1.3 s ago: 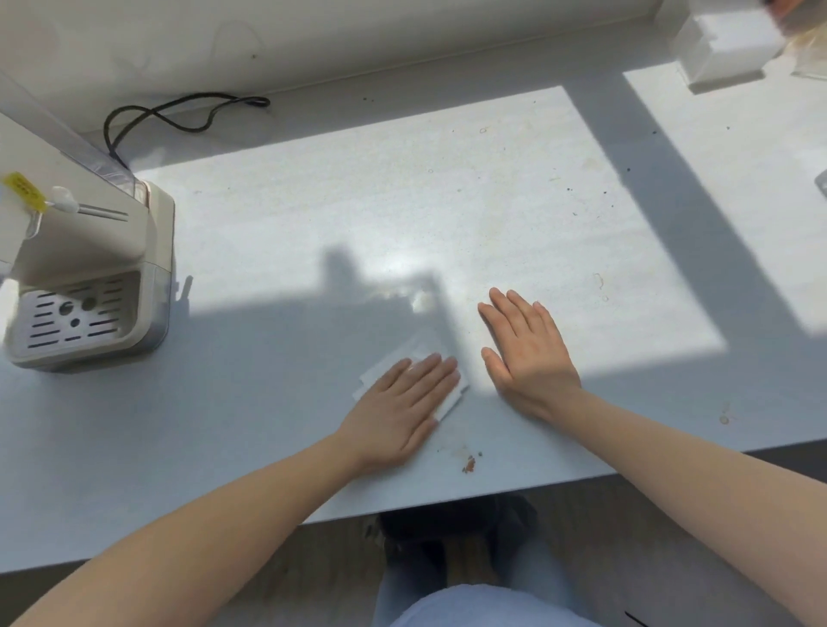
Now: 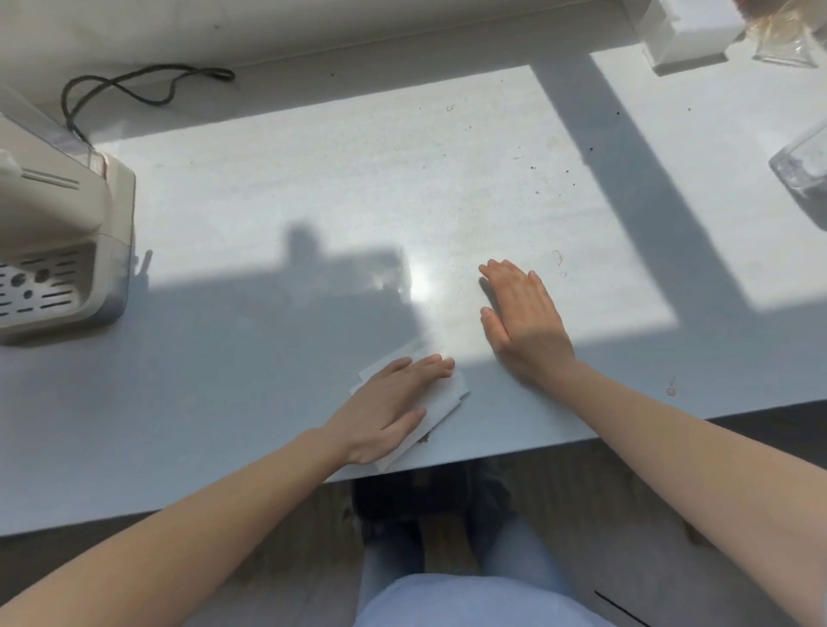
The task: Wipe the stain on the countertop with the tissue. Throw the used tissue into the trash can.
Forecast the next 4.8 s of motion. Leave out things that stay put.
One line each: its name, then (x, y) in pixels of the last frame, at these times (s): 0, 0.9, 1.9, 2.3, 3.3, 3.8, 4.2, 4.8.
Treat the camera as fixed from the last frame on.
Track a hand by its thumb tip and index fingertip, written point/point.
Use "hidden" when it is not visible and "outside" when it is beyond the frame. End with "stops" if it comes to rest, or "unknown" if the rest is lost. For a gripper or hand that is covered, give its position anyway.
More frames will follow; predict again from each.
white paper tissue: (411, 401) (403, 423) (403, 443) (407, 456) (376, 532) (411, 491) (475, 392) (456, 406)
left hand: (420, 403)/(450, 361) (398, 436)/(392, 387) (405, 465)/(409, 430) (409, 472)/(410, 452) (363, 525)/(369, 530) (377, 474)/(424, 465) (373, 413)/(370, 371) (359, 412)/(342, 362)
right hand: (493, 306)/(488, 268) (413, 422)/(400, 389) (408, 451)/(415, 439) (417, 456)/(423, 458) (379, 528)/(375, 534) (388, 508)/(398, 464) (466, 398)/(470, 393) (446, 405)/(456, 411)

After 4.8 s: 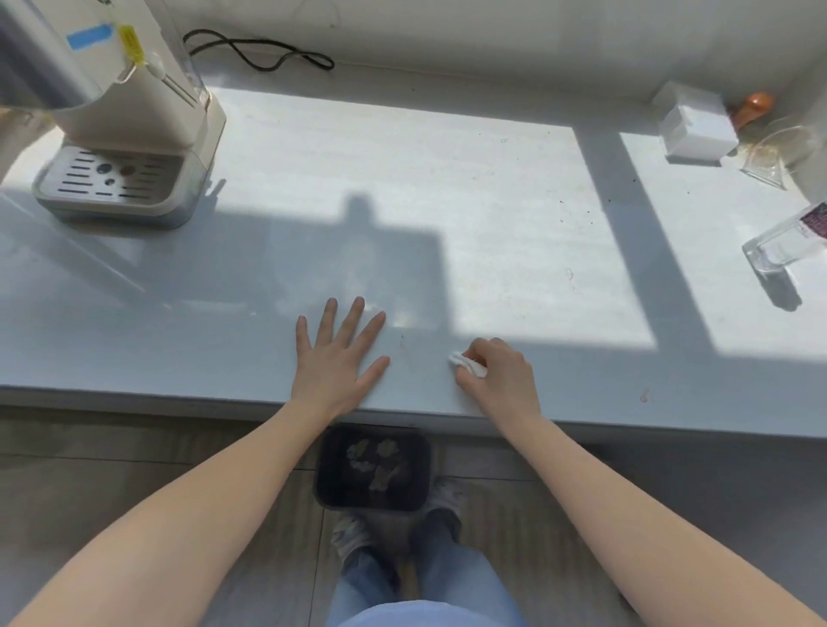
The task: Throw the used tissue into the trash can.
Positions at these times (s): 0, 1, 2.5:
white paper tissue: (469, 365) (442, 297) (379, 426)
left hand: (382, 354)/(376, 310) (349, 330)/(347, 290) (377, 440)/(378, 419)
right hand: (461, 363)/(469, 369) (438, 298)/(447, 297) (391, 417)/(395, 409)

